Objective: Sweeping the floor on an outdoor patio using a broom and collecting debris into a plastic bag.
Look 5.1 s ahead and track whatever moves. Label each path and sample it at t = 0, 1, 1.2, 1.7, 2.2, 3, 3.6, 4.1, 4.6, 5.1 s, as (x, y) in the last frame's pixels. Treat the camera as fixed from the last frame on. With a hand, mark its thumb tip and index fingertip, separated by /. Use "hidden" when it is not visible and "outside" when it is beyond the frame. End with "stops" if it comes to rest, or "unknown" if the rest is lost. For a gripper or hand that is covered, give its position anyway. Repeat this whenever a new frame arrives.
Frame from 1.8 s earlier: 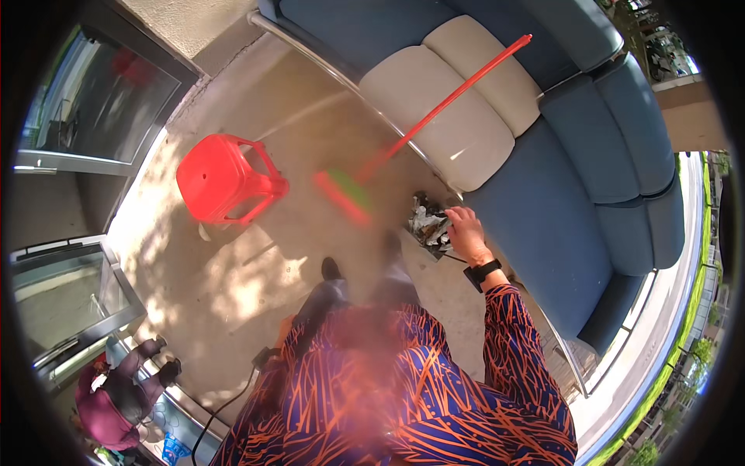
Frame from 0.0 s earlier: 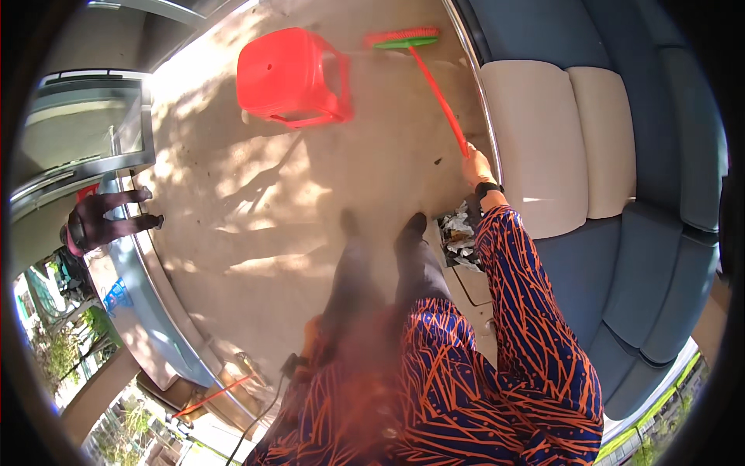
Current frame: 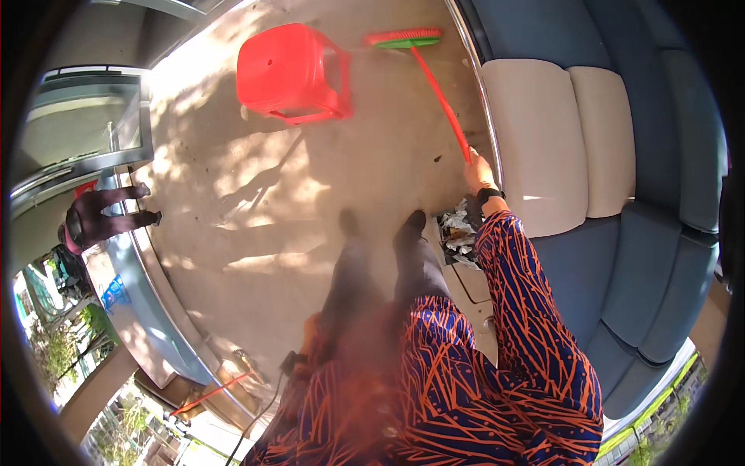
red broom with green head: (432, 82) (409, 266) (432, 260) (421, 321) (420, 361) (473, 370) (420, 360) (369, 343) (367, 337) (341, 330)
long-handled dustpan filled with litter: (458, 235) (458, 235) (458, 235) (458, 235) (458, 235) (444, 257) (346, 259) (338, 257) (339, 252) (332, 255)
left hand: (331, 318)/(325, 312) (301, 307)/(303, 301) (304, 321)/(304, 314) (325, 323)/(328, 322) (459, 309)/(463, 282) (421, 314)/(409, 316) (335, 312)/(328, 312) (311, 309)/(306, 307) (313, 306)/(309, 304) (306, 310)/(302, 308)
right hand: (468, 160)/(470, 149) (424, 357)/(429, 346) (433, 329)/(432, 323) (432, 389)/(434, 379) (418, 434)/(424, 426) (431, 417)/(436, 411) (402, 413)/(407, 406) (389, 409)/(392, 400) (385, 394)/(386, 385) (369, 390)/(371, 378)

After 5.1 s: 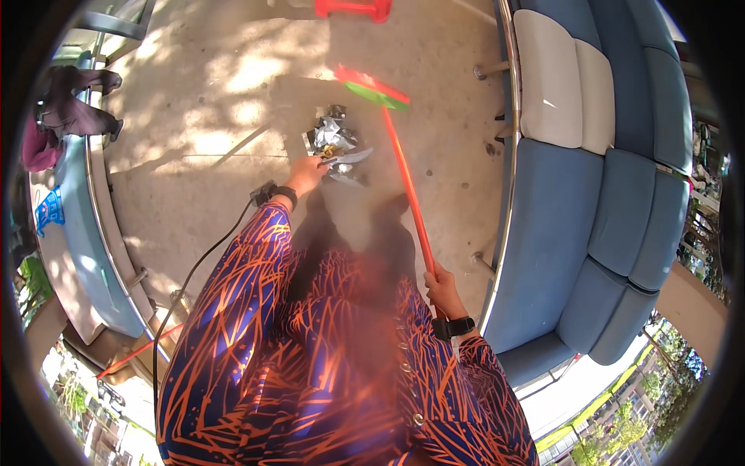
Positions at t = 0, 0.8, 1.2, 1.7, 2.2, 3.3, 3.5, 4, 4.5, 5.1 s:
red broom with green head: (404, 169) (372, 158) (371, 172) (357, 183) (357, 201) (330, 187) (339, 185) (358, 203) (327, 184) (300, 197)
long-handled dustpan filled with litter: (335, 144) (313, 147) (289, 153) (293, 154) (290, 159) (286, 155) (282, 155) (282, 159) (281, 159) (270, 167)
left hand: (329, 166)/(319, 169) (287, 168)/(281, 174) (269, 173)/(265, 178) (268, 180)/(264, 184) (268, 185)/(263, 188) (266, 186)/(260, 190) (265, 185)/(260, 189) (256, 188)/(250, 192) (257, 193)/(255, 196) (251, 204)/(247, 207)
right hand: (427, 275)/(425, 260) (417, 256)/(415, 241) (408, 264)/(407, 250) (417, 297)/(416, 285) (400, 295)/(396, 286) (403, 308)/(400, 294) (408, 307)/(408, 295) (408, 309)/(408, 297) (412, 314)/(410, 307) (400, 299)/(396, 292)

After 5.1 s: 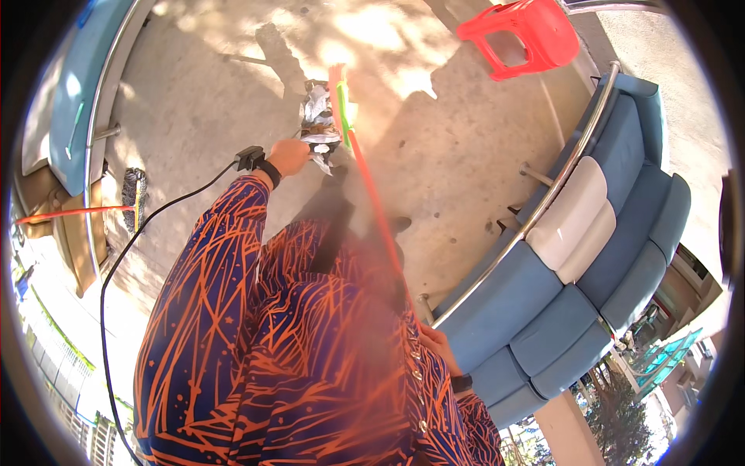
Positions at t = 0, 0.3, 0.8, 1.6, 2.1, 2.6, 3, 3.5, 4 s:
red broom with green head: (371, 192) (382, 187) (409, 169) (452, 23) outside outside outside outside hidden
long-handled dustpan filled with litter: (324, 123) (325, 120) (302, 123) (272, 104) (254, 93) (226, 63) (232, 35) (296, 18) outside
left hand: (311, 160)/(302, 158) (313, 155)/(303, 153) (283, 165)/(276, 168) (243, 143)/(250, 155) (235, 134)/(246, 136) (232, 91)/(241, 96) (236, 83)/(245, 82) (290, 60)/(286, 70) (339, 17)/(327, 32)
right hand: (417, 332)/(411, 322) (422, 333)/(414, 323) (429, 309)/(431, 293) (503, 141)/(497, 125) outside outside outside outside outside

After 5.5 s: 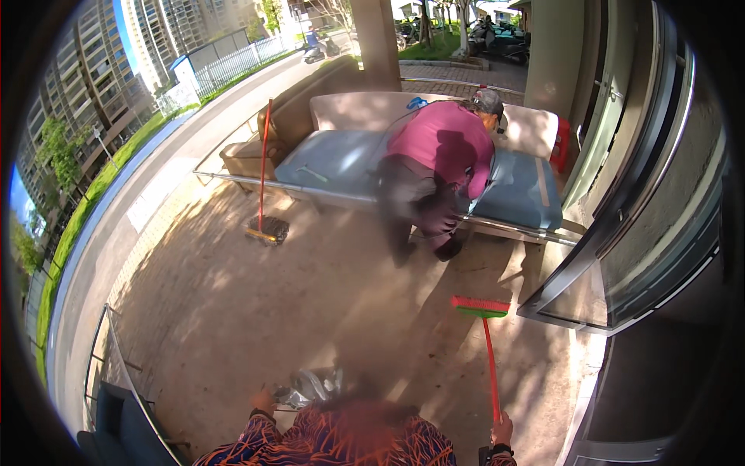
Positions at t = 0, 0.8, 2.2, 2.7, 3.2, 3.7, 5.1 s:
red broom with green head: (490, 352) (501, 384) (521, 394) (511, 397) (476, 394) (468, 398) (399, 377)
long-handled dustpan filled with litter: (311, 388) (329, 385) (347, 365) (351, 358) (356, 331) (390, 323) (408, 330)
left hand: (275, 395)/(270, 390) (268, 403)/(268, 389) (287, 355)/(287, 361) (293, 347)/(293, 351) (324, 325)/(321, 331) (358, 323)/(350, 325) (394, 331)/(385, 326)
right hand: (498, 421)/(500, 413) (489, 451)/(494, 444) (490, 464)/(493, 457) (471, 450)/(478, 445) (429, 457)/(436, 450) (424, 444)/(434, 440) (355, 444)/(348, 443)

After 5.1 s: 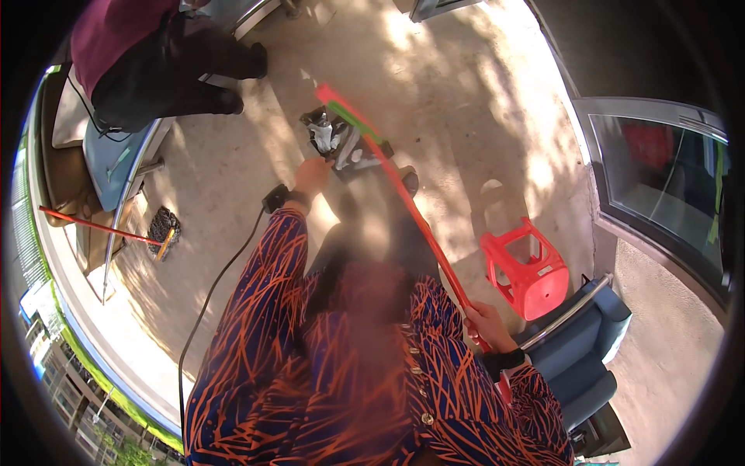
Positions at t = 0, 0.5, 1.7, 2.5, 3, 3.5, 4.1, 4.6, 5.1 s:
red broom with green head: (405, 196) (383, 204) (457, 145) (430, 217) (556, 76) (543, 63) (554, 138) (570, 124) (565, 202)
long-handled dustpan filled with litter: (345, 142) (334, 150) (310, 165) (315, 169) (335, 151) (343, 144) (346, 152) (346, 156) (356, 157)
left hand: (335, 162)/(321, 168) (328, 166)/(316, 173) (297, 190)/(288, 196) (289, 201)/(281, 206) (292, 194)/(285, 203) (292, 197)/(287, 202) (304, 186)/(295, 194) (302, 192)/(299, 195) (311, 184)/(303, 188)
right hand: (466, 304)/(459, 309) (439, 299)/(434, 297) (481, 234)/(478, 238) (450, 315)/(446, 315) (551, 122)/(547, 128) (533, 109)/(534, 99) (555, 241)/(554, 229) (551, 182)/(554, 174) (540, 298)/(537, 289)

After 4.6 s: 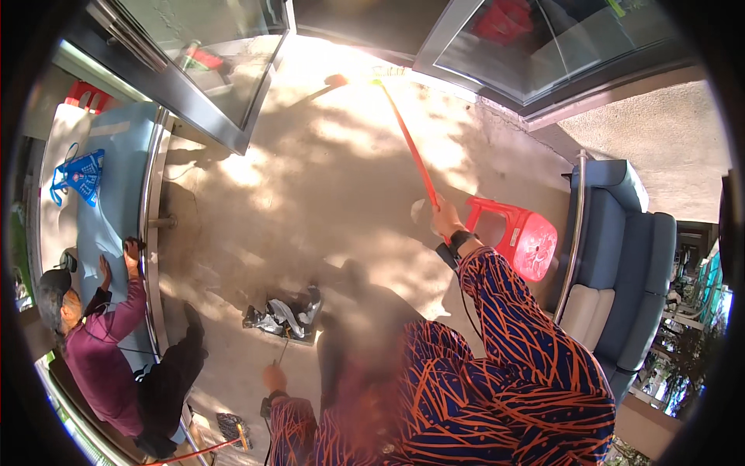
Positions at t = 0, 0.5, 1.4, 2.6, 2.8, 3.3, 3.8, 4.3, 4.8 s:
red broom with green head: (406, 134) (451, 222) (475, 190) (350, 313) (332, 340) (202, 246) (188, 179) (223, 228) (264, 339)
long-handled dustpan filled with litter: (284, 317) (290, 313) (287, 314) (265, 355) (262, 356) (258, 339) (247, 332) (245, 340) (254, 362)
left hand: (276, 365)/(277, 366) (276, 356)/(275, 361) (273, 366)/(276, 376) (273, 378)/(274, 380) (270, 379)/(272, 379) (269, 374)/(270, 378) (268, 373)/(269, 377) (269, 375)/(270, 375) (275, 389)/(277, 389)
right hand: (434, 204)/(433, 191) (487, 329)/(483, 316) (486, 270)/(483, 263) (409, 380)/(406, 363) (408, 409)/(403, 393) (265, 281)/(255, 266) (214, 204)/(212, 198) (294, 269)/(286, 253) (358, 392)/(350, 375)

